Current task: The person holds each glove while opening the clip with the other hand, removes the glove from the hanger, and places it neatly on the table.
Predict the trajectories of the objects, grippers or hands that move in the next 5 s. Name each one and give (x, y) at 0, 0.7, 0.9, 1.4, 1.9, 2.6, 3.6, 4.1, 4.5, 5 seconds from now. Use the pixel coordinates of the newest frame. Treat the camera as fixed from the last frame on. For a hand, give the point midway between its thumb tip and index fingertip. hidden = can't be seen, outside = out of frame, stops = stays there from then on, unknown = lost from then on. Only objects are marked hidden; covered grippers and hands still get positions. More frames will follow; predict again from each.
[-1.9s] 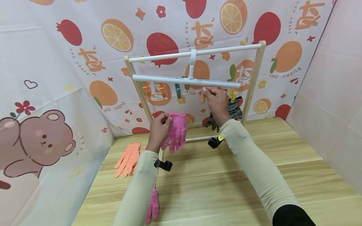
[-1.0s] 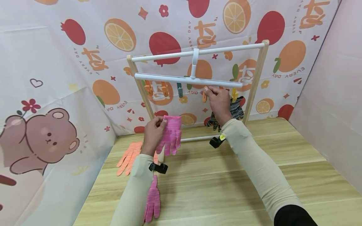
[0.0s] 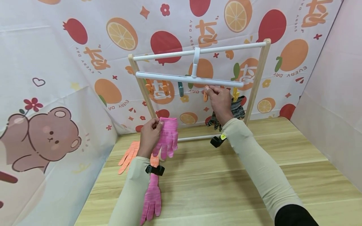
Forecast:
pink knit glove: (167, 137) (165, 141) (165, 143) (164, 143) (159, 147) (150, 151) (138, 161) (132, 168) (128, 172) (127, 178)
left hand: (154, 122) (151, 126) (150, 127) (148, 128) (143, 131) (133, 135) (121, 145) (115, 151) (111, 155) (110, 162)

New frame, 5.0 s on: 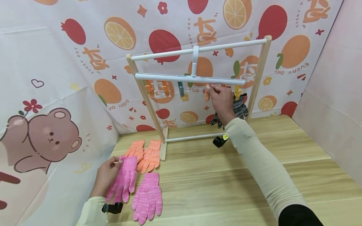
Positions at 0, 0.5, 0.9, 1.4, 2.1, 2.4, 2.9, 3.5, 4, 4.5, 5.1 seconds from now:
pink knit glove: (125, 178) (125, 183) (124, 185) stops
black and grey striped glove: (217, 119) (217, 119) (217, 119) (217, 119) (217, 119) (217, 119) (217, 119) (217, 119) (217, 119) (214, 107) (210, 109)
left hand: (111, 162) (112, 166) (111, 168) (111, 173) (110, 172) (114, 164) (150, 146) (186, 123) (199, 104) (204, 101) (203, 101)
right hand: (197, 85) (197, 85) (196, 85) (196, 85) (195, 85) (197, 84) (204, 82) (216, 84) (211, 88) (211, 86) (208, 85)

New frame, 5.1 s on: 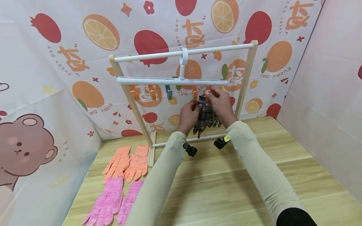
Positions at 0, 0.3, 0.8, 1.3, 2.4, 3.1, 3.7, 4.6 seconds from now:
black and grey striped glove: (204, 116) (204, 117) (202, 118) (197, 120) (186, 126) (185, 130) (180, 134) (181, 142)
left hand: (192, 104) (192, 104) (192, 106) (189, 109) (180, 113) (176, 116) (172, 118) (172, 126)

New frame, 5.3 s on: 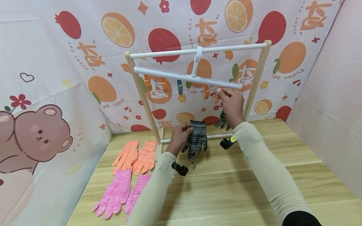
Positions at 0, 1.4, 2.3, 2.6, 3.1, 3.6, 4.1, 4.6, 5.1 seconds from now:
black and grey striped glove: (196, 139) (193, 148) (188, 155) (187, 156) (186, 157) (191, 160) stops
left hand: (183, 128) (178, 135) (173, 142) (172, 144) (170, 146) (165, 143) (172, 136) (189, 127) (202, 114)
right hand: (209, 88) (209, 88) (208, 88) (207, 89) (208, 89) (210, 89) (214, 87) (216, 87) (226, 85)

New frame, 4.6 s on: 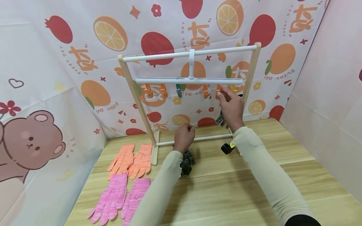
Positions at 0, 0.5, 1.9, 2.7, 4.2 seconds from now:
black and grey striped glove: (221, 117) (221, 117) (228, 116) (227, 117) (219, 123)
left hand: (184, 128) (197, 116) (213, 104) (215, 108) (208, 117)
right hand: (210, 89) (219, 87) (221, 92) stops

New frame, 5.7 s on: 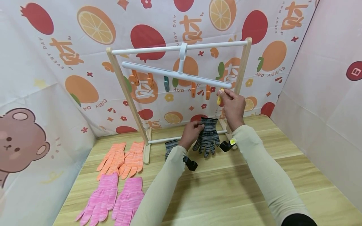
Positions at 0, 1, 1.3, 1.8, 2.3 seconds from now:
black and grey striped glove: (208, 136) (202, 146) (201, 149) (200, 152) (199, 153)
left hand: (195, 126) (186, 136) (186, 138) (184, 140) (181, 140)

